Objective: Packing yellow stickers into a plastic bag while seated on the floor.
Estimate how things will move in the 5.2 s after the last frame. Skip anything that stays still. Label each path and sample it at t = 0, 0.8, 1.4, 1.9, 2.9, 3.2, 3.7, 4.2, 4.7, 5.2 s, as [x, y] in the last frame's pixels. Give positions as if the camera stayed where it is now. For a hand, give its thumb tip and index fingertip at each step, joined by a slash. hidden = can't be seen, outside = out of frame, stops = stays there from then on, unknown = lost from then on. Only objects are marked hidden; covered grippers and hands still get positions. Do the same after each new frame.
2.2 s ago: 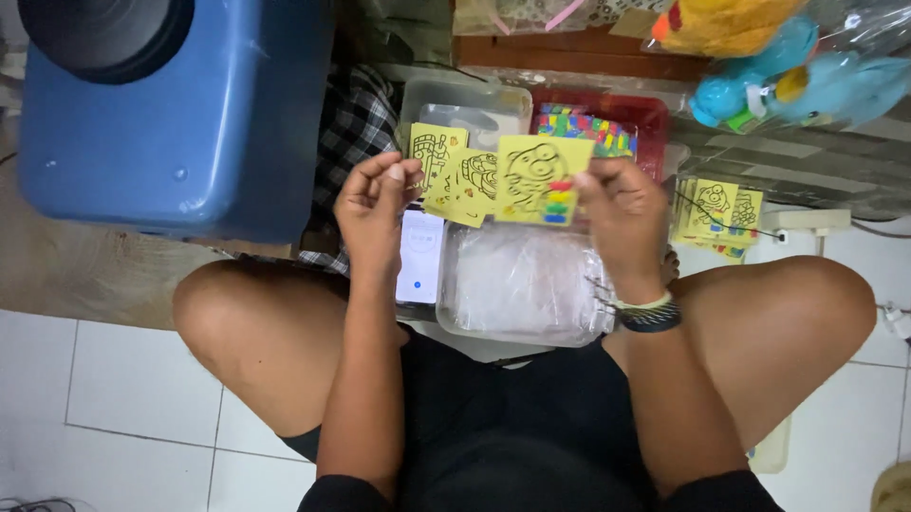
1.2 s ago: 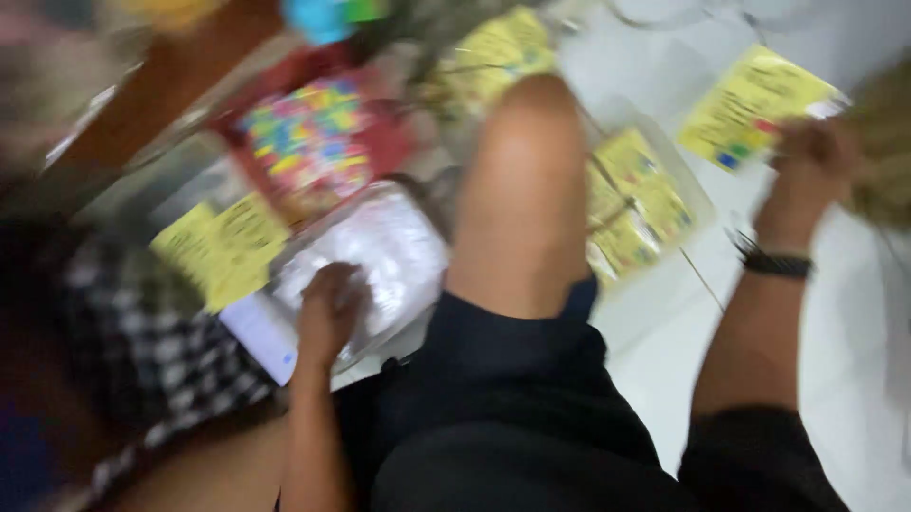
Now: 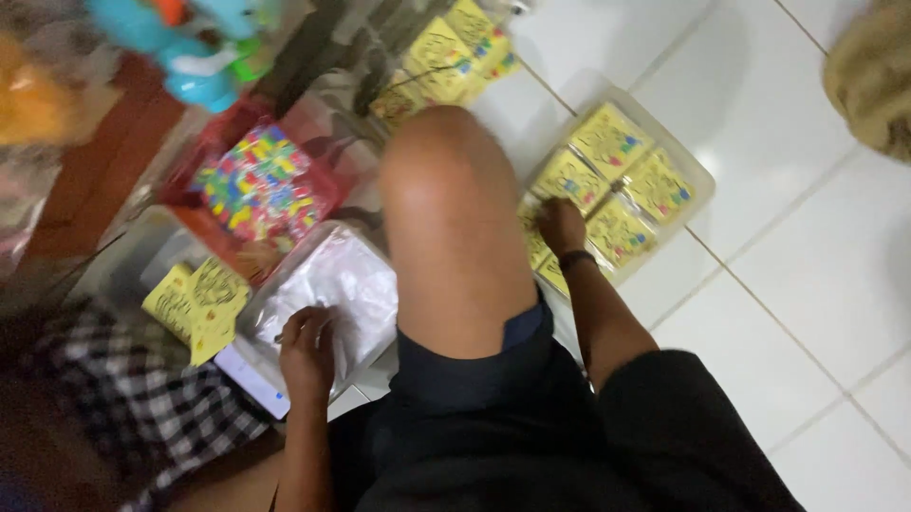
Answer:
yellow car sticker card: [218, 289] [218, 289] [218, 289] [218, 289] [218, 289] [218, 289] [218, 289] [218, 289] [211, 291] [196, 306]
small clear plastic bag: hidden [270, 336] [196, 325] [163, 322] [188, 330] [195, 321] [191, 320] [70, 401] [78, 397] [83, 390]
left hand: [331, 321]/[330, 315] [270, 337]/[271, 334] [199, 347]/[181, 341] [197, 352]/[179, 332] [212, 339]/[209, 329] [213, 350]/[133, 352] [208, 337]/[192, 317] [97, 400]/[89, 393] [101, 399]/[96, 389] [109, 390]/[105, 377]
right hand: [538, 221]/[540, 210] [296, 192]/[222, 133] [201, 315]/[168, 249] [187, 317]/[169, 298] [162, 317]/[143, 296] [197, 299]/[197, 297] [181, 306]/[166, 272] [231, 319]/[178, 319] [224, 312]/[205, 313] [200, 328]/[200, 332]

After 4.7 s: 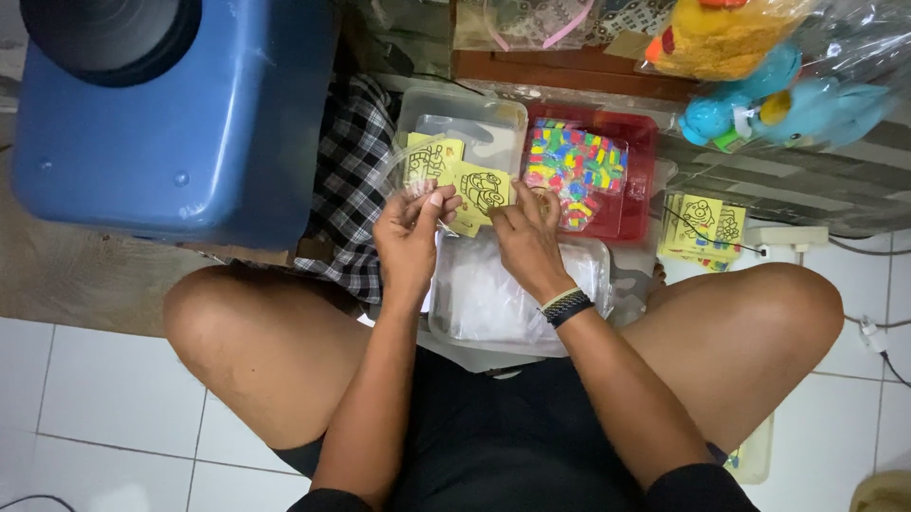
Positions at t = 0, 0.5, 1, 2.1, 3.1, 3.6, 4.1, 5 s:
yellow car sticker card: [483, 192] [481, 195] [581, 173] [579, 208] [538, 240] [518, 270] [511, 271] [505, 229]
small clear plastic bag: [423, 178] [428, 177] [496, 212] [536, 240] [537, 243] [518, 266] [514, 266] [506, 224]
left hand: [435, 197]/[430, 185] [446, 199]/[441, 184] [497, 226]/[495, 213] [532, 266]/[539, 254] [534, 261]/[529, 256] [534, 259]/[529, 246] [531, 255]/[531, 237] [501, 232]/[493, 226]
right hand: [500, 223]/[490, 209] [500, 222]/[495, 223] [606, 199]/[620, 179] [617, 179]/[607, 159] [613, 194]/[623, 151] [543, 255]/[538, 241] [541, 245]/[535, 239] [598, 199]/[595, 189]

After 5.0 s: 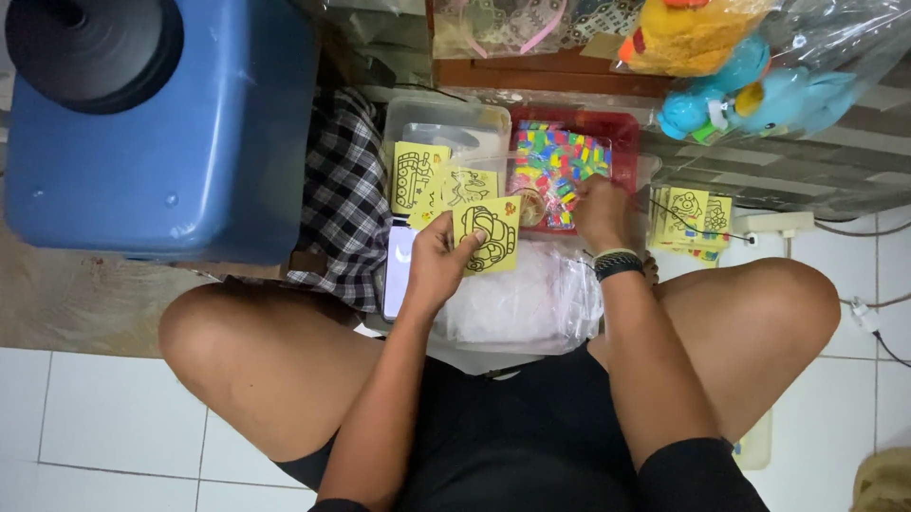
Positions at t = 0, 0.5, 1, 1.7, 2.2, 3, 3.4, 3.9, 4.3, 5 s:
yellow car sticker card: [487, 236] [498, 239] [514, 259] [508, 254] [511, 254] [475, 220] [457, 212] [464, 213] [463, 217] [516, 255]
small clear plastic bag: [487, 230] [498, 236] [514, 256] [508, 252] [511, 251] [475, 217] [457, 209] [464, 209] [463, 213] [517, 252]
strip of multicoloured sand packets: [571, 195] [595, 174] [552, 214] [526, 234] [537, 223] [489, 224] [469, 218] [479, 219] [479, 224] [522, 262]
left hand: [482, 239]/[474, 233] [491, 243]/[487, 229] [502, 264]/[503, 250] [503, 262]/[503, 247] [505, 260]/[504, 248] [469, 224]/[462, 221] [448, 220]/[434, 236] [457, 218]/[445, 233] [456, 226]/[451, 223] [506, 258]/[509, 241]
right hand: [580, 203]/[577, 193] [640, 167]/[638, 161] [565, 193]/[563, 187] [532, 224]/[526, 216] [544, 213]/[539, 202] [541, 199]/[551, 164] [501, 242]/[503, 215] [511, 224]/[511, 222] [517, 212]/[525, 211] [555, 198]/[561, 199]

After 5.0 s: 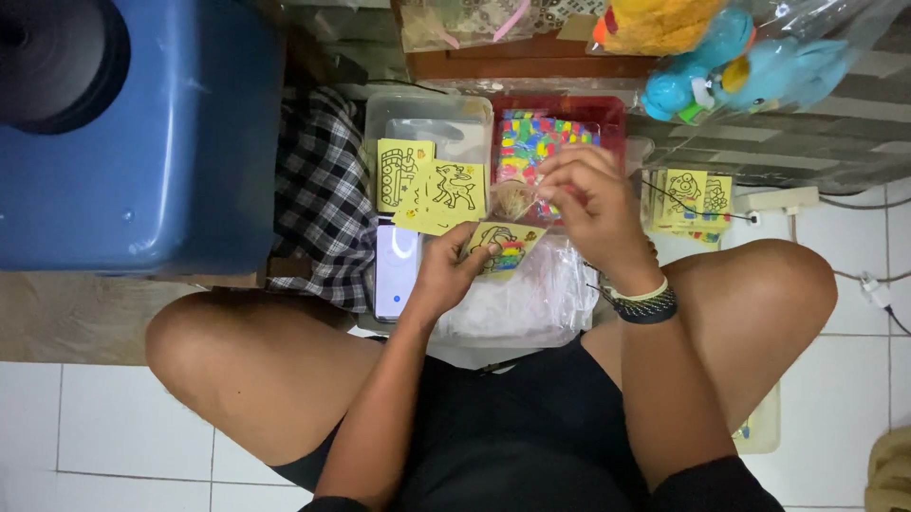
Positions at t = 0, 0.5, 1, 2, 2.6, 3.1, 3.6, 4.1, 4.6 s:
yellow car sticker card: [503, 249] [494, 248] [487, 245] [484, 242] [478, 244] [466, 238] [468, 237] [477, 236] [479, 232]
small clear plastic bag: [503, 246] [494, 244] [487, 242] [484, 238] [478, 240] [466, 238] [468, 237] [477, 236] [479, 232]
strip of multicoloured sand packets: [508, 256] [504, 255] [499, 254] [484, 262] [467, 275] [457, 265] [461, 259] [471, 257] [475, 265]
thin wooden stick: [532, 203] [504, 217] hidden hidden hidden hidden hidden hidden hidden
left hand: [492, 252]/[495, 235] [489, 249]/[487, 237] [484, 248]/[482, 236] [464, 230]/[464, 221] [466, 231]/[465, 206] [449, 227]/[444, 196] [445, 222]/[440, 214] [459, 235]/[454, 219] [457, 235]/[447, 231]
right hand: [533, 190]/[540, 191] [502, 211]/[497, 201] [494, 231]/[492, 221] [497, 207]/[499, 208] [505, 197]/[509, 209] [490, 216]/[483, 194] [491, 215]/[487, 201] [499, 217]/[497, 212] [501, 210]/[507, 201]

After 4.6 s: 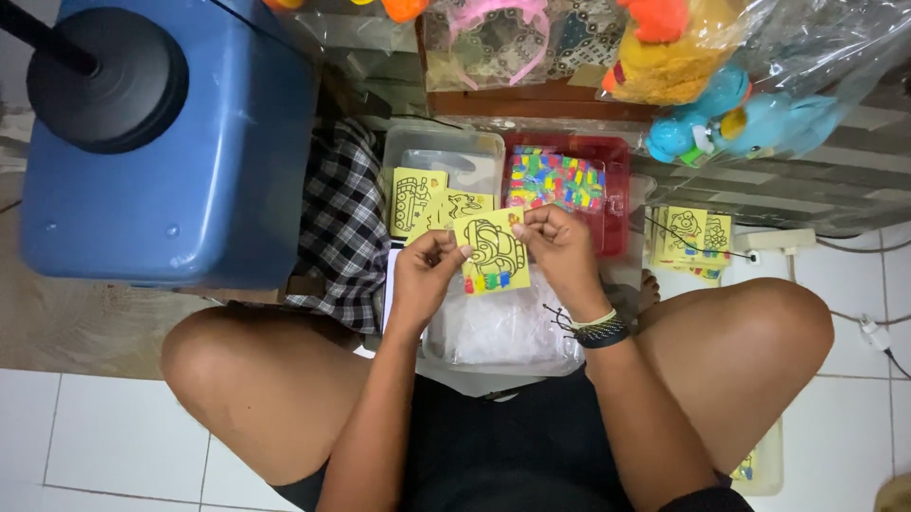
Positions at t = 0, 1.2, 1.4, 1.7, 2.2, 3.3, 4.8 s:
yellow car sticker card: [492, 250] [906, 364] [810, 414] [690, 454] [666, 433] hidden hidden
small clear plastic bag: [492, 250] [904, 365] [810, 414] [690, 454] [666, 433] hidden hidden
strip of multicoloured sand packets: [487, 282] [883, 359] [793, 428] hidden hidden hidden hidden
small clear plastic bag: hidden hidden hidden hidden hidden [470, 283] [496, 229]
left hand: [471, 252]/[462, 248] [486, 275]/[488, 258] [492, 282]/[494, 267] [491, 306]/[495, 291] [478, 308]/[482, 293] [469, 294]/[469, 289] [465, 246]/[409, 205]
right hand: [514, 230]/[520, 221] outside [837, 431]/[849, 434] [716, 453]/[710, 450] [675, 448]/[683, 436] [592, 216]/[592, 199] [528, 205]/[526, 191]

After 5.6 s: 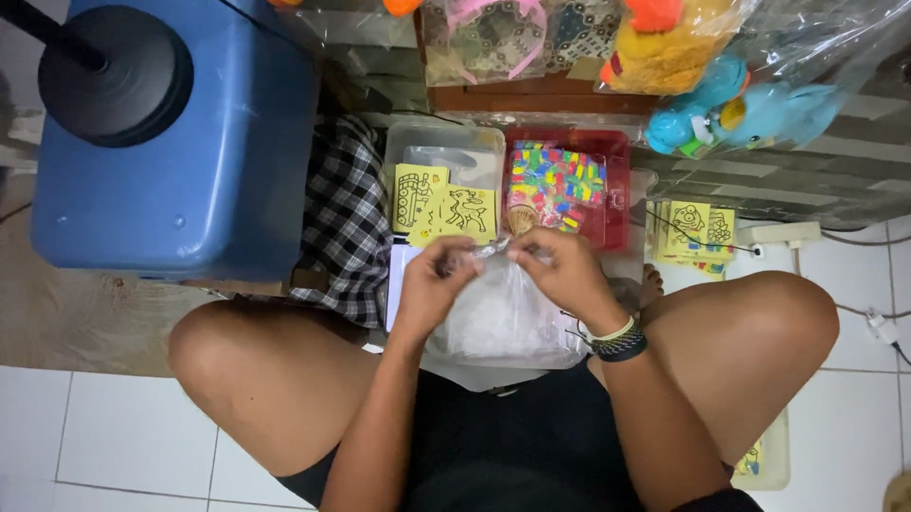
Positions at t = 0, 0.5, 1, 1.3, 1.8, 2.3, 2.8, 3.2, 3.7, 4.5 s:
small clear plastic bag: [491, 256] [485, 268] [489, 252] [494, 263] [421, 238] [382, 208] [369, 207] [385, 197] [376, 197] [397, 196]
yellow deer sticker card: [467, 212] [467, 212] [467, 212] [467, 212] [467, 212] [457, 215] [454, 217] [443, 210] [438, 211] [528, 186]
left hand: [481, 274]/[473, 247] [466, 256]/[468, 246] [479, 265]/[475, 254] [481, 274]/[476, 260] [433, 239]/[427, 230] [403, 232]/[396, 220] [392, 230]/[385, 220] [391, 228]/[382, 219] [393, 222]/[383, 211] [414, 224]/[408, 213]
right hand: [511, 260]/[511, 255] [497, 247]/[500, 240] [504, 234]/[508, 213] [491, 272]/[484, 245] [503, 235]/[502, 220] [481, 247]/[469, 228] [463, 241]/[468, 242] [439, 247]/[437, 172] [428, 243]/[441, 211] [554, 201]/[536, 190]

